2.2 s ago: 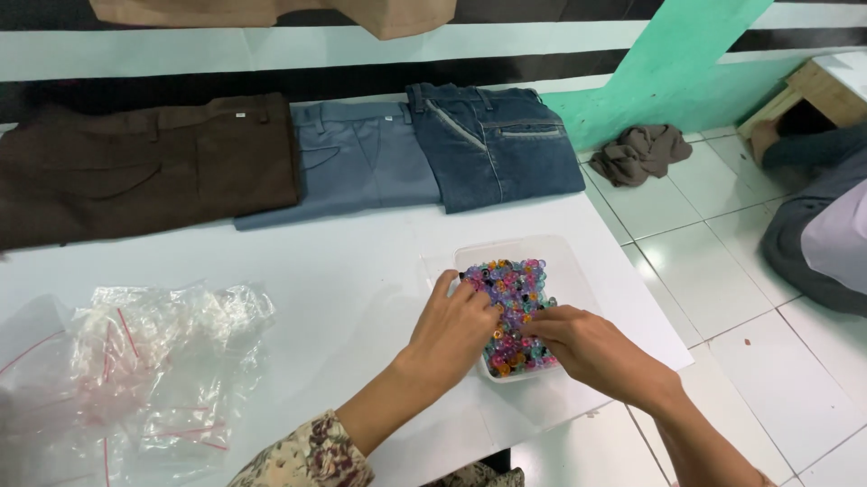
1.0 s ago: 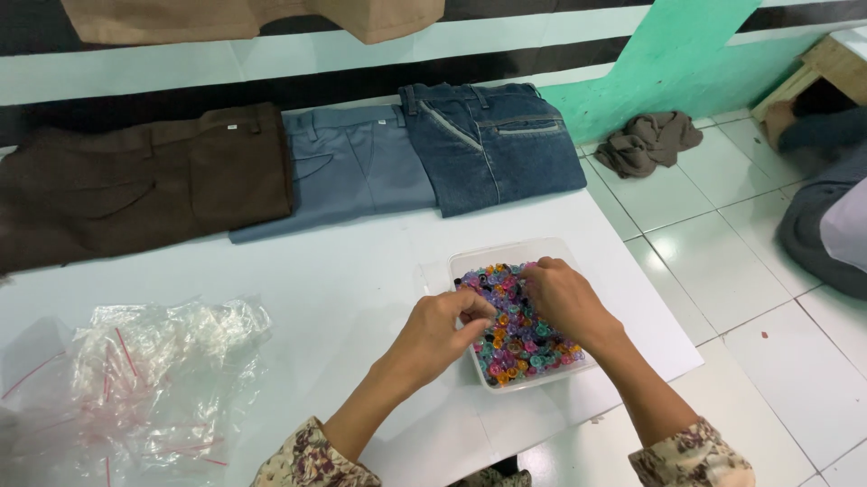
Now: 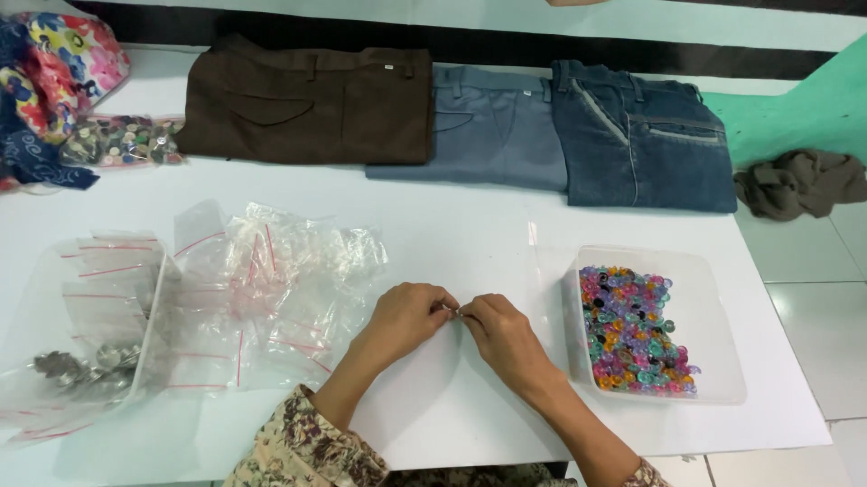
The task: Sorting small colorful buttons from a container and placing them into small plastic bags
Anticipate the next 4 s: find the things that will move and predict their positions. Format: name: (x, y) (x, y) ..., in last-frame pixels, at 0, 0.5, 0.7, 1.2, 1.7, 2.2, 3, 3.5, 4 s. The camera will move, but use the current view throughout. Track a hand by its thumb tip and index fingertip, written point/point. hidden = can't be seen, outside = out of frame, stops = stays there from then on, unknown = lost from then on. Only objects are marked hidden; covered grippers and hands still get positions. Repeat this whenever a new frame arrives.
silver metal button: hidden hidden hidden hidden hidden (652, 335) (651, 332) (534, 326) (456, 330)
silver metal button: hidden hidden hidden hidden hidden hidden hidden (625, 329) (473, 333)
left hand: (449, 309)/(456, 310) (459, 290)/(467, 290) (527, 300)/(536, 295) (638, 345)/(645, 338) (638, 333)/(646, 324) (654, 340)/(656, 320) (645, 336)/(644, 327) (530, 330)/(529, 325) (451, 331)/(448, 331)
right hand: (466, 319)/(462, 313) (489, 351)/(476, 330) (553, 364)/(540, 346) (704, 334)/(698, 330) (672, 322)/(678, 326) (657, 329)/(652, 334) (680, 344)/(678, 344) (631, 338)/(634, 329) (482, 335)/(479, 329)

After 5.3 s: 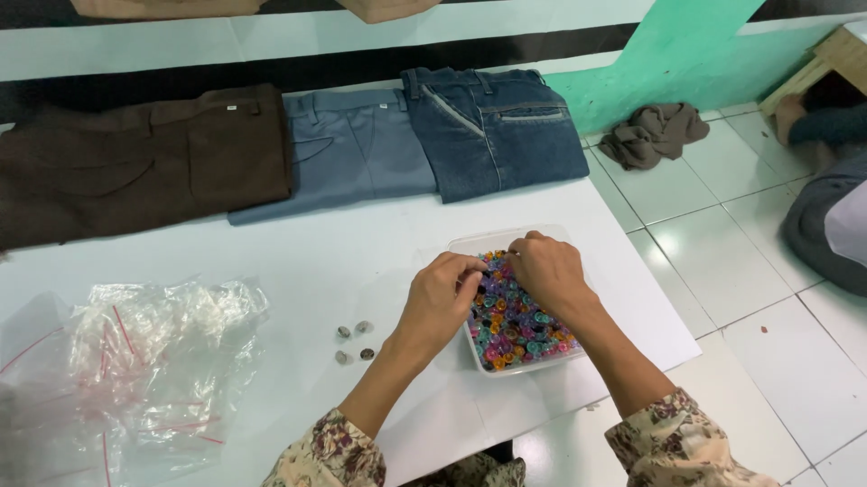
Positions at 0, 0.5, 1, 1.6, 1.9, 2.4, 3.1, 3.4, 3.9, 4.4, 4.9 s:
left hand: (478, 275)/(484, 267) (480, 271)/(478, 255) (479, 275)/(479, 271) (477, 276)/(476, 274) stops
right hand: (516, 258)/(515, 255) (501, 267)/(499, 263) (490, 295)/(483, 276) (537, 302)/(527, 300) (507, 287)/(503, 282) (498, 297)/(494, 288) (504, 293)/(496, 292) (506, 293)/(501, 286) (537, 297)/(529, 288) (483, 310)/(474, 290) (502, 295)/(488, 275)

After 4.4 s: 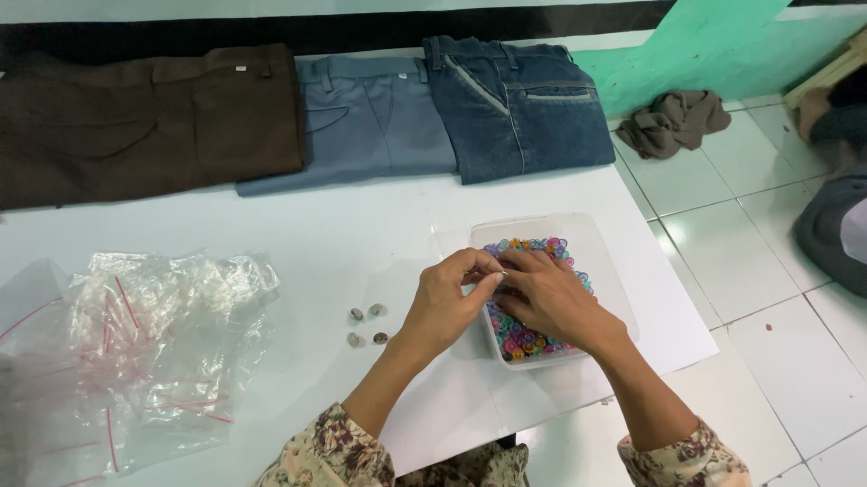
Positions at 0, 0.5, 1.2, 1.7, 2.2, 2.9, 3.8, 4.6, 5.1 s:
silver metal button: (503, 273) (501, 273) (503, 278) (501, 279) (505, 280) (505, 285) (484, 315) (362, 365) (347, 362)
silver metal button: hidden hidden hidden hidden hidden (519, 289) (509, 293) (373, 362) (378, 359)
left hand: (499, 276)/(498, 271) (501, 275)/(498, 271) (501, 281)/(500, 276) (499, 280)/(498, 275) (500, 282)/(500, 278) (501, 287)/(499, 282) (473, 321)/(474, 314) (355, 368)/(352, 363) (336, 364)/(337, 355)
right hand: (503, 301)/(493, 279) (524, 287)/(509, 265) (531, 292)/(528, 287) (529, 305)/(522, 295) (518, 274)/(518, 276) (535, 292)/(523, 283) (513, 296)/(515, 290) (378, 370)/(367, 360) (382, 375)/(372, 354)

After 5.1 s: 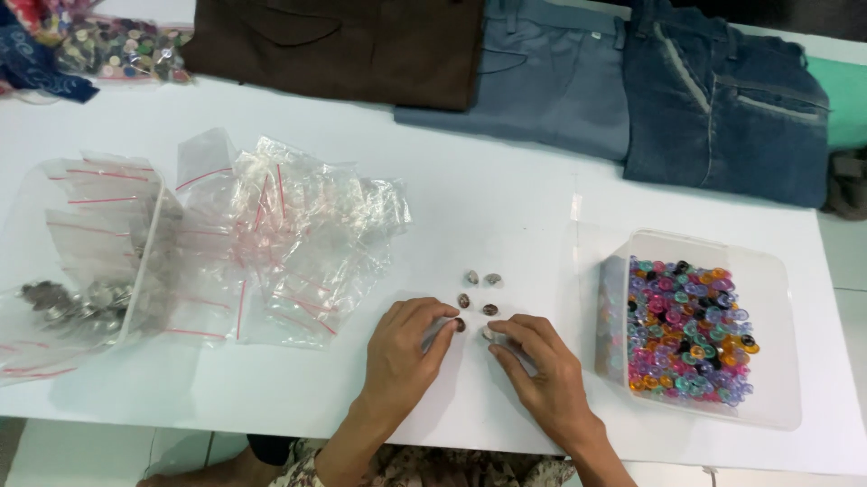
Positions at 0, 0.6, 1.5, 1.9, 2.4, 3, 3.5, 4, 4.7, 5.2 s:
silver metal button: hidden hidden hidden hidden hidden hidden hidden (655, 295) (655, 310) (659, 317)
left hand: (451, 323)/(454, 315) (622, 345)/(633, 337) (668, 320)/(675, 316) (669, 324)/(683, 319) (668, 320)/(677, 316) (665, 316)/(673, 313) (666, 313)/(675, 309) (666, 302)/(676, 286) (662, 316)/(663, 304) (664, 321)/(661, 311)
right hand: (493, 351)/(490, 327) (684, 342)/(681, 323) (667, 329)/(659, 323) (676, 328)/(669, 309) (698, 327)/(695, 302) (649, 338)/(652, 321) (662, 307)/(663, 301) (681, 299)/(678, 295) (668, 338)/(672, 340) (673, 340)/(672, 340)

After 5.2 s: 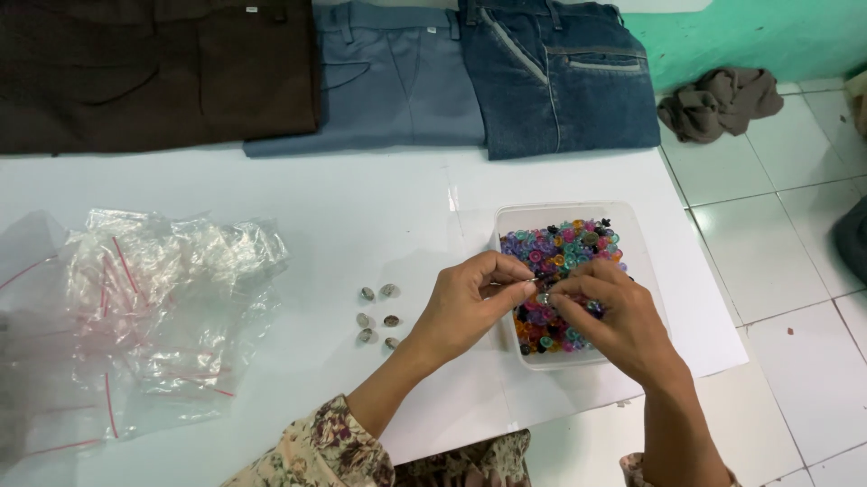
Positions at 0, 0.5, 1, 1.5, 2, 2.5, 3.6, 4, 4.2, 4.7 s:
silver metal button: (534, 281) (401, 369) (368, 360) (364, 363) stops
silver metal button: (545, 298) (439, 381) (389, 352) (375, 358) stops
left hand: (529, 287)/(527, 278) (396, 383)/(388, 383) (360, 368)/(354, 373) (367, 378)/(356, 367) (491, 372)/(483, 361) (534, 363)/(525, 355) (534, 335)/(527, 323) (524, 329)/(522, 318) stops
right hand: (551, 299)/(553, 298) (447, 385)/(442, 377) (391, 361)/(392, 353) (391, 375)/(387, 359) (518, 394)/(516, 387) (580, 319)/(571, 297) (568, 282)/(536, 275) (530, 306)/(527, 308) (532, 299)/(526, 300) (532, 319)/(521, 340)

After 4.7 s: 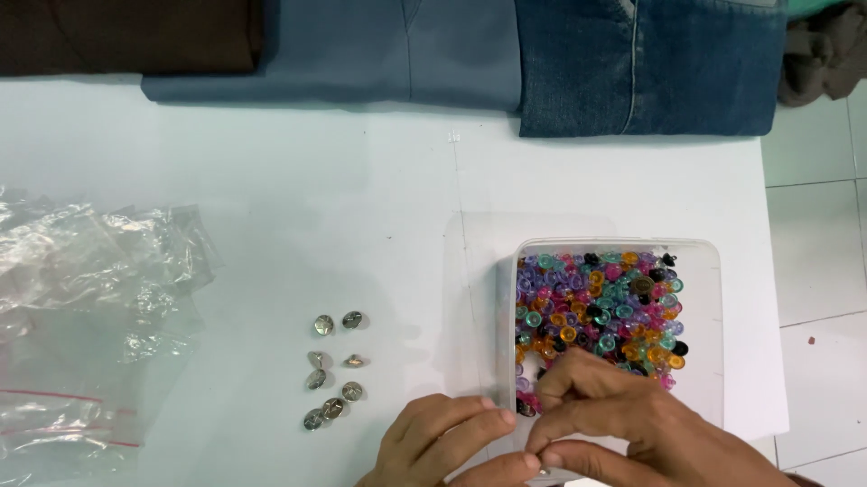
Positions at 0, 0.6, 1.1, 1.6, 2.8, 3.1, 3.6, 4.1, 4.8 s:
silver metal button: (543, 469) (491, 481) (459, 479) (324, 452) (314, 449) stops
silver metal button: hidden hidden (534, 394) (356, 443) (354, 421) stops
small clear zip bag with red seal: hidden hidden hidden hidden (82, 432) outside (226, 390) (246, 376) (257, 395)
left hand: (529, 477)/(529, 453) outside/(476, 484) outside (295, 485)/(282, 484) outside outside (228, 381)/(198, 391) (248, 361)/(211, 387) (299, 414)/(284, 338)
right hand: (549, 452)/(527, 463) (517, 397)/(526, 404) (534, 426)/(536, 411) (353, 470)/(353, 459) (77, 411)/(90, 395) outside/(111, 476) (266, 408)/(258, 369) (254, 411)/(250, 383) (271, 434)/(272, 439)

